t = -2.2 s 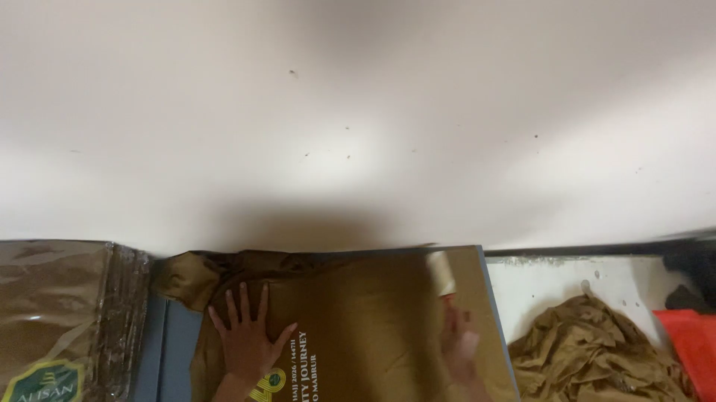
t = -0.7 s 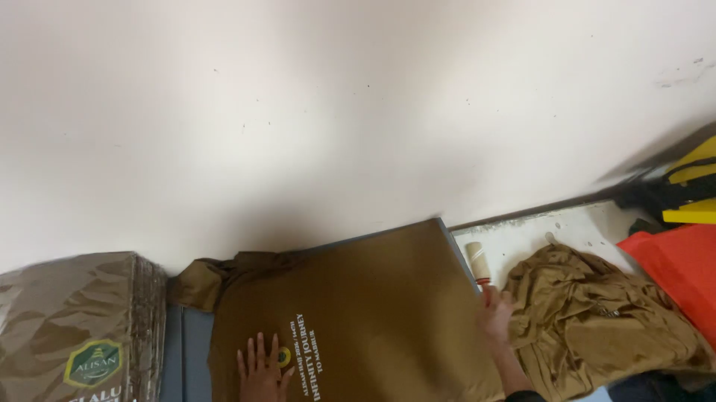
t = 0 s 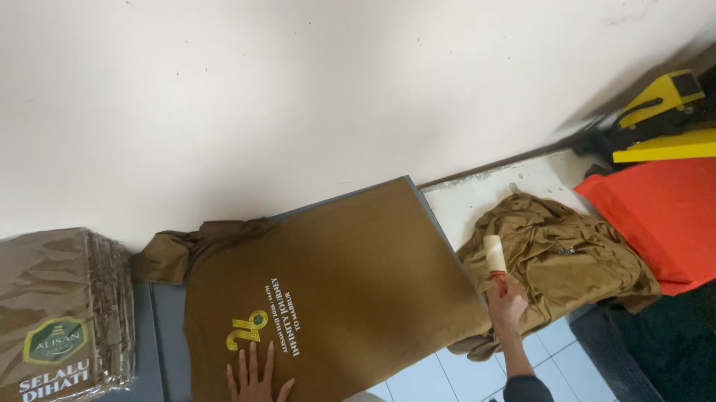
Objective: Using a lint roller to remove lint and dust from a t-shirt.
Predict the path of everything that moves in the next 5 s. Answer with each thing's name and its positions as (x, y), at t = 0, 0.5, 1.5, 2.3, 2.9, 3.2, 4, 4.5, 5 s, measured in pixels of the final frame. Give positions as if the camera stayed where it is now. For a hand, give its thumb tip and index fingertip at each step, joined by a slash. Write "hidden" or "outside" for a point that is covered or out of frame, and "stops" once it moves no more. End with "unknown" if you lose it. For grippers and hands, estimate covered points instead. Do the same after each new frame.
lint roller with red handle: (497, 266) (431, 339) (388, 248) (454, 310) (422, 341) (531, 285) (293, 333) (273, 310) (245, 323)
brown printed long-sleeve t-shirt: (319, 290) (319, 290) (313, 281) (309, 291) (307, 282) (307, 282) (305, 262) (300, 250) (313, 257)
left hand: (293, 379)/(271, 345) (294, 375)/(273, 340) (298, 332)/(269, 294) outside/(280, 360) outside/(269, 378) outside outside (212, 374)/(188, 340) (192, 388)/(191, 343)
right hand: (494, 284)/(496, 280) (440, 368)/(434, 357) (394, 259)/(398, 236) (460, 352)/(459, 328) (435, 369)/(433, 357) (506, 320)/(510, 318) (319, 330)/(308, 323) (299, 308)/(284, 302) (271, 324)/(263, 312)

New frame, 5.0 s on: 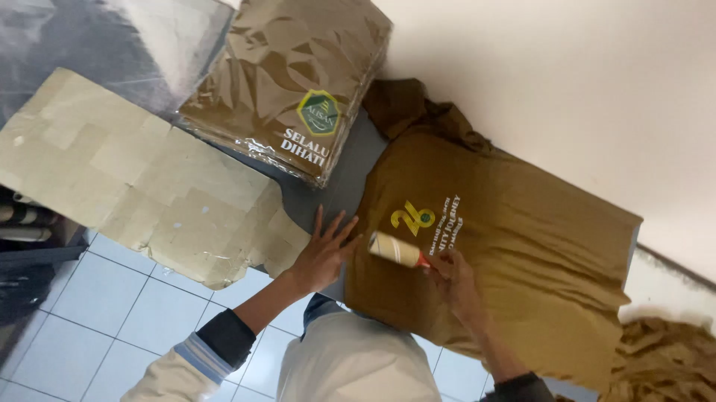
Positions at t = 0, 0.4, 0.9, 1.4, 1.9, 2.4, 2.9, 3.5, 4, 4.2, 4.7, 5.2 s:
lint roller with red handle: (405, 255) (396, 262) (430, 316) (443, 366) (456, 365) (456, 281) (473, 170) (454, 214) (410, 283) (420, 211) (412, 226) (427, 215)
brown printed long-sleeve t-shirt: (481, 240) (485, 252) (483, 252) (489, 254) (484, 250) (476, 245) (470, 242) (473, 248) (473, 236) (472, 235) (473, 237) (485, 243)
left hand: (341, 272)/(362, 238) (341, 256)/(358, 233) (378, 284)/(386, 251) (359, 298)/(389, 277) (376, 316)/(377, 299) (364, 307)/(371, 299) (356, 312)/(361, 302) (357, 287)/(364, 262) (363, 299)/(360, 286) (361, 297)/(358, 277) (377, 280)/(383, 254) (385, 247)/(396, 227)
right hand: (428, 276)/(427, 260) (424, 286)/(412, 269) (453, 330)/(457, 315) (471, 376)/(471, 362) (474, 374)/(471, 360) (473, 288)/(470, 274) (493, 190)/(496, 189) (473, 235)/(468, 222) (443, 268)/(433, 255) (450, 227)/(445, 217) (452, 222)/(446, 208) (455, 240)/(460, 234)

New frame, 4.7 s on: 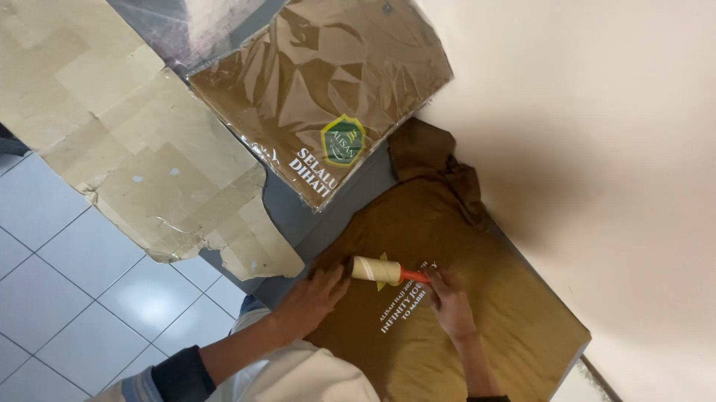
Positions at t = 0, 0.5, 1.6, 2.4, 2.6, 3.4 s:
lint roller with red handle: (387, 271) (406, 265) (387, 321) (392, 348) (471, 398) outside
brown printed long-sleeve t-shirt: (442, 307) (452, 317) (454, 318) (454, 318) (454, 318) (456, 357)
left hand: (331, 314)/(347, 290) (352, 283)/(370, 266) (362, 310)/(386, 268) (341, 350)/(368, 311) (336, 364)/(370, 323) (353, 369)/(370, 337)
right hand: (427, 284)/(427, 268) (423, 301)/(430, 297) (386, 363)/(394, 367) (392, 395)/(396, 397) outside outside

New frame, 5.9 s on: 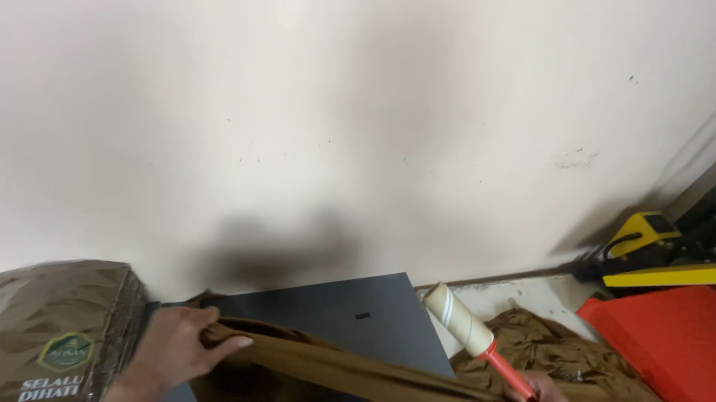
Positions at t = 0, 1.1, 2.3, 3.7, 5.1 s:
lint roller with red handle: (474, 336) (394, 327) (401, 343) outside (451, 282)
brown printed long-sleeve t-shirt: (319, 366) (235, 400) outside outside outside
left hand: (253, 353)/(215, 343) outside/(260, 385) outside outside/(271, 382) unknown
right hand: outside/(526, 389) (401, 355)/(412, 364) (418, 369)/(423, 346) outside (456, 314)/(463, 317)

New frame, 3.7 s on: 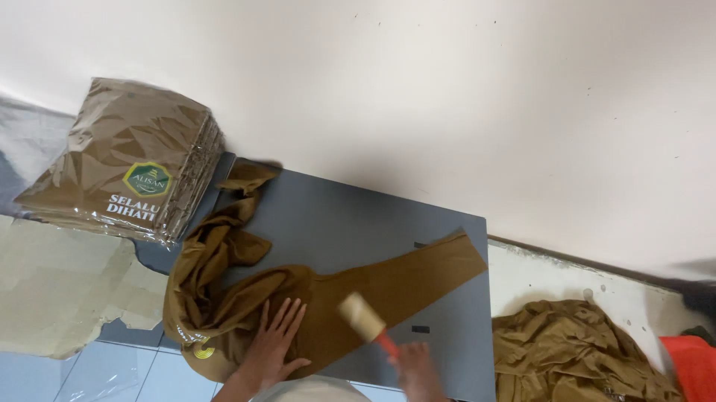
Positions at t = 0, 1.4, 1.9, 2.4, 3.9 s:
lint roller with red handle: (370, 326) (514, 245) (382, 302) (449, 254) (362, 294)
brown printed long-sleeve t-shirt: (274, 313) (278, 286) (278, 286) (278, 286) (290, 301)
right hand: (402, 352)/(409, 350) (504, 279)/(510, 284) (421, 309)/(427, 308) (461, 296)/(465, 297) (391, 316)/(400, 315)

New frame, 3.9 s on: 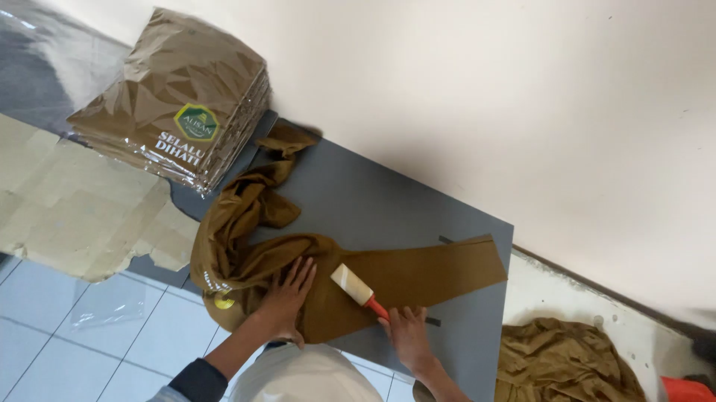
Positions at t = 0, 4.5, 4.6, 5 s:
lint roller with red handle: (360, 291) (444, 288) (437, 290) (424, 306)
brown printed long-sleeve t-shirt: (285, 279) (289, 278) (292, 276) (313, 280)
right hand: (385, 320)/(395, 321) (443, 324)/(457, 326) (443, 326)/(457, 326) (427, 344)/(446, 327)

